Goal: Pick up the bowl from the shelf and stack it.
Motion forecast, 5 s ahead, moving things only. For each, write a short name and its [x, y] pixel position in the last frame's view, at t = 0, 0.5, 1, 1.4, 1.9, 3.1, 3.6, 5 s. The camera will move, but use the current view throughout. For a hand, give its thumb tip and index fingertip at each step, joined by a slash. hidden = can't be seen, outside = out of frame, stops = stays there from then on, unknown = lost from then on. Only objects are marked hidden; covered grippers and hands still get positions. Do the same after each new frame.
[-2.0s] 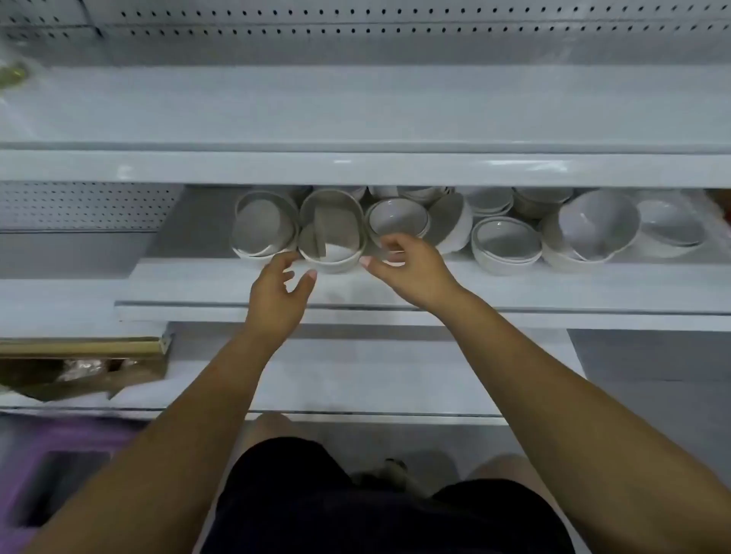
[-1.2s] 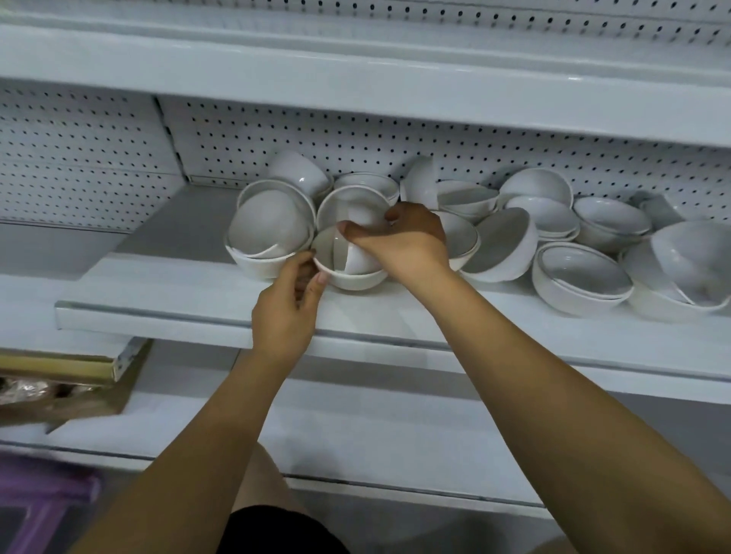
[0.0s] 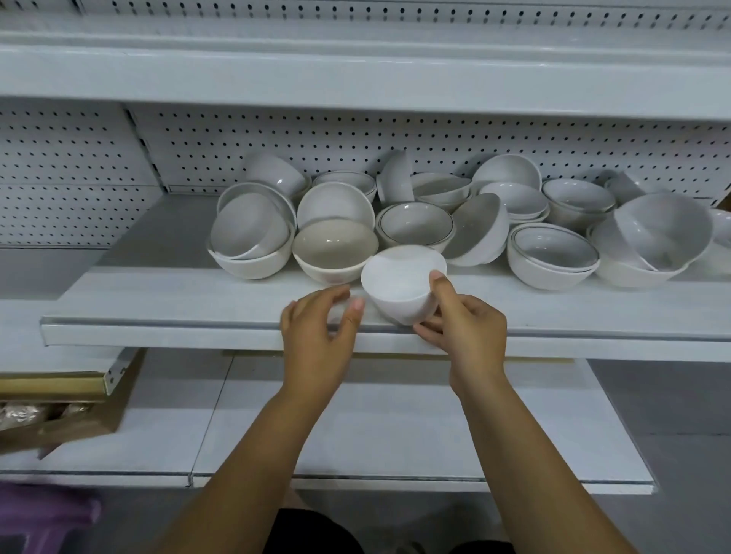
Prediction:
small white bowl: [403, 283] [409, 282] [410, 281] [408, 282] [409, 283] [408, 305] stops
small white bowl: [249, 226] [249, 226] [249, 226] [250, 217] [260, 208] [412, 259] [408, 275] [408, 275]
left hand: [355, 297]/[348, 288] [389, 305]/[370, 271] [297, 246]/[271, 231] [272, 229]/[268, 234] [269, 218]/[267, 209] [401, 283]/[404, 274] [294, 238]/[273, 229] [225, 220]/[201, 220]
right hand: [434, 273]/[430, 309] [440, 279]/[434, 289] [373, 300]/[442, 255] [374, 303]/[441, 258] [378, 310]/[441, 257] [449, 261]/[438, 254] [405, 220]/[407, 214] [277, 172]/[304, 166]

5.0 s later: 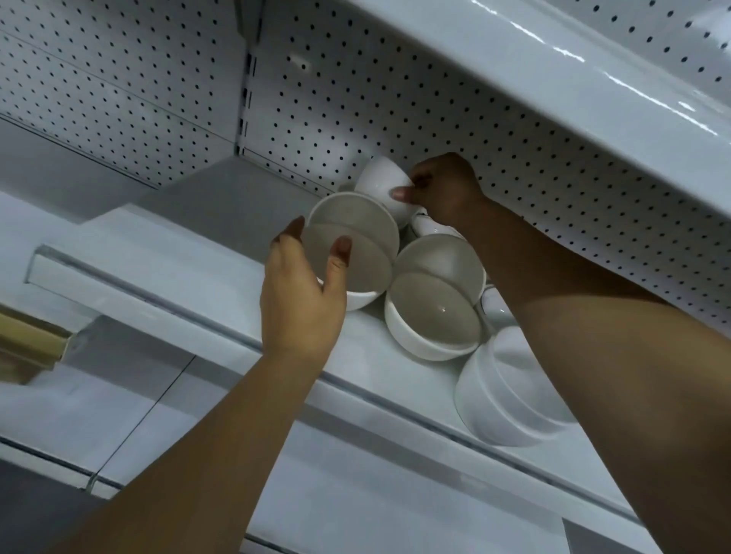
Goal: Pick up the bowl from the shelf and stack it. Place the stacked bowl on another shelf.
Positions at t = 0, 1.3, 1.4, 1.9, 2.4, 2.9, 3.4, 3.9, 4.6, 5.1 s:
small white bowl: [489, 409] [489, 409] [489, 409] [489, 409] [489, 411] [529, 458] outside hidden hidden hidden
small white bowl: [525, 379] [525, 379] [525, 379] [520, 399] [509, 392] [552, 438] outside hidden hidden hidden
small white bowl: [385, 187] [577, 371] [579, 374] [592, 379] [575, 373] [654, 411] outside hidden hidden hidden
left hand: [344, 235]/[300, 215] [540, 358]/[513, 297] [545, 366]/[529, 303] [544, 373]/[532, 322] [548, 374]/[530, 311] [621, 438]/[593, 347] outside unknown
right hand: [391, 196]/[423, 204] [594, 397]/[591, 385] [592, 402]/[588, 387] [563, 449]/[616, 398] [502, 444]/[565, 377] [559, 489]/[621, 416] outside unknown

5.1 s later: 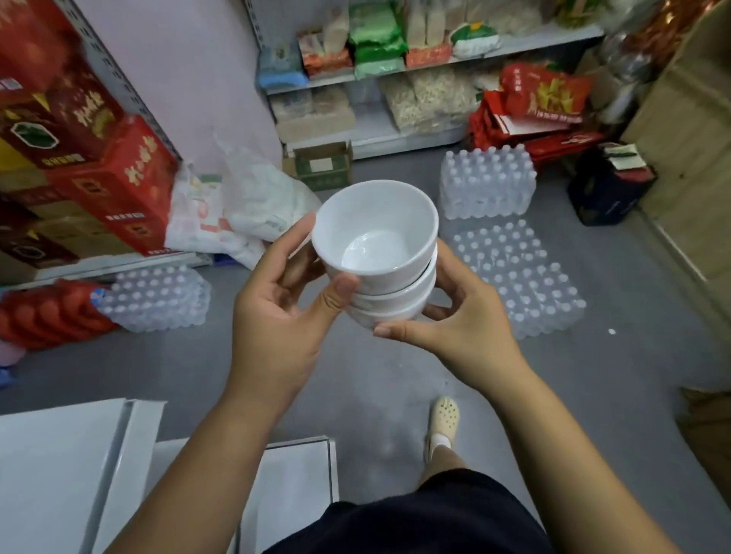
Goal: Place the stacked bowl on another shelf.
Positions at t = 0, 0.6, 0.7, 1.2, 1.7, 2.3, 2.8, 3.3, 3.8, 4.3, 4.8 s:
small white bowl: [388, 316] [431, 140] [417, 124] [338, 48] [306, 16] outside outside outside outside outside outside
small white bowl: [386, 300] [429, 132] [415, 118] [337, 42] [305, 11] outside outside outside outside outside outside
small white bowl: [376, 234] [426, 61] [410, 49] outside outside outside outside outside outside outside outside
left hand: [351, 272]/[309, 218] [403, 102]/[382, 80] [385, 84]/[369, 69] [305, 2]/[305, 3] outside outside outside outside outside outside outside
right hand: [376, 330]/[411, 229] [427, 146]/[443, 84] [413, 131]/[427, 71] [332, 53]/[349, 9] [303, 22]/outside outside outside outside outside outside outside

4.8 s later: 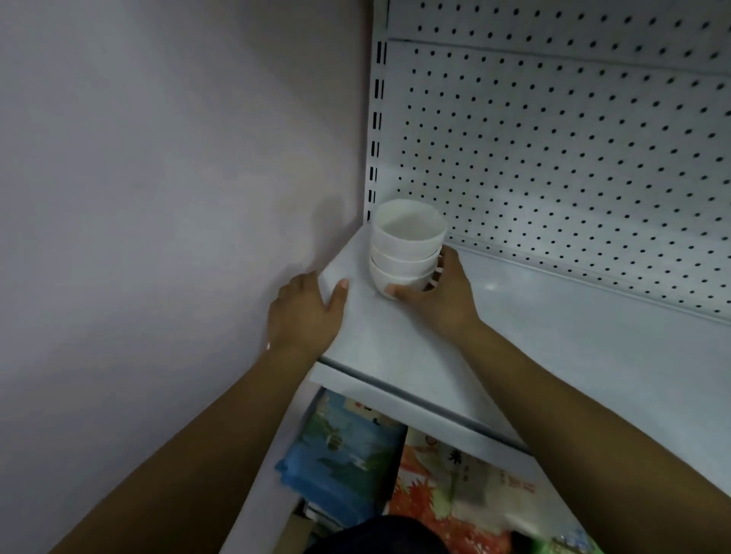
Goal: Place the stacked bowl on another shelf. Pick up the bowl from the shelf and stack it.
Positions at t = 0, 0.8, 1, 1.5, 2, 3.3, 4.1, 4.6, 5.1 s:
small white bowl: [400, 283] [388, 237] [387, 237] [398, 236] [398, 236] hidden hidden hidden hidden
small white bowl: [403, 263] [392, 217] [390, 217] [398, 216] [398, 216] hidden hidden hidden hidden
small white bowl: [408, 228] [396, 189] [396, 189] [399, 188] [399, 188] hidden hidden hidden hidden
left hand: [346, 280]/[319, 285] [340, 278]/[316, 280] [348, 284]/[316, 278] [374, 317]/[328, 284] outside/[293, 549] unknown
right hand: [386, 289]/[425, 248] [378, 237]/[415, 213] [378, 244]/[417, 218] [420, 343]/[435, 290] outside/[395, 472] unknown

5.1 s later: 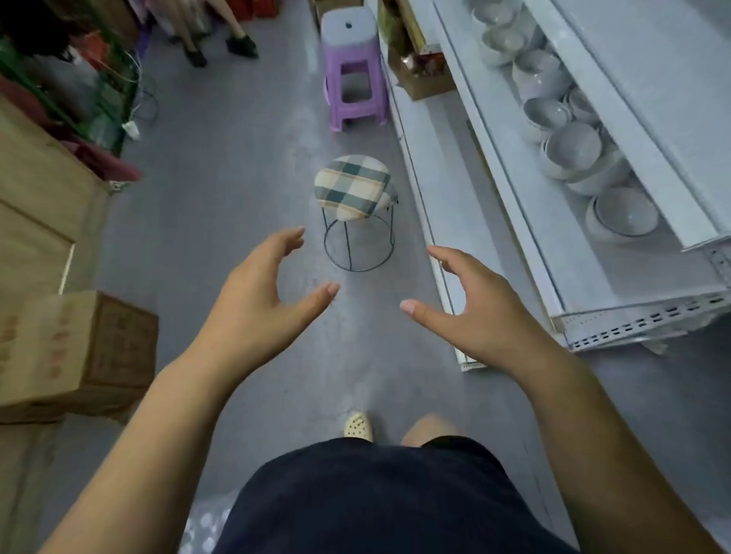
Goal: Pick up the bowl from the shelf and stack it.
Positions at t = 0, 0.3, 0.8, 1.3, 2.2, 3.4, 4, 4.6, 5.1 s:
wide white bowl: hidden hidden hidden hidden [532, 35] [532, 35] [524, 32] [531, 26] [510, 16]
left hand: [334, 287]/[303, 228] [374, 201]/[358, 157] [414, 73]/[412, 47] [439, 66]/[447, 52] [477, 46]/[474, 31] [490, 12]/[495, 9] [490, 10]/[495, 6] [489, 10]/[494, 7] [486, 8]/[491, 1]
right hand: [408, 301]/[428, 242] [438, 231]/[463, 193] [458, 112]/[480, 93] [467, 85]/[492, 80] [477, 76]/[499, 71] [533, 11]/[542, 28] [525, 16]/[526, 19] [527, 9]/[546, 6] outside

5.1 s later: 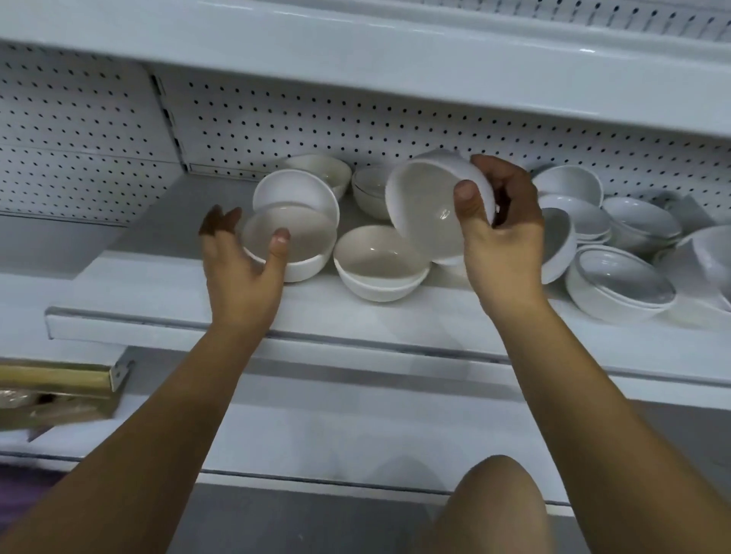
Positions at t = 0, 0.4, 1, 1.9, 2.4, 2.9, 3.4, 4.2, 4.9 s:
wide white bowl: [439, 207] [477, 309] [462, 315] [425, 291] [421, 291] [420, 290] [421, 290] [419, 293] [421, 318]
wide white bowl: [296, 190] [296, 190] [296, 190] [296, 190] [301, 189] [299, 190] [297, 181] [383, 211] [430, 272]
left hand: [281, 229]/[240, 212] [452, 345]/[424, 306] [438, 331]/[420, 300] [343, 255]/[331, 236] [335, 179]/[269, 161] [338, 184]/[260, 171] [342, 179]/[270, 159] [407, 234]/[350, 158] [452, 301]/[460, 231]
right hand: [458, 179]/[476, 161] [561, 288]/[517, 286] [521, 309]/[487, 314] [420, 328]/[465, 296] [406, 325]/[458, 293] [408, 326]/[456, 295] [407, 325]/[456, 297] [423, 326]/[457, 297] [435, 330]/[455, 301]

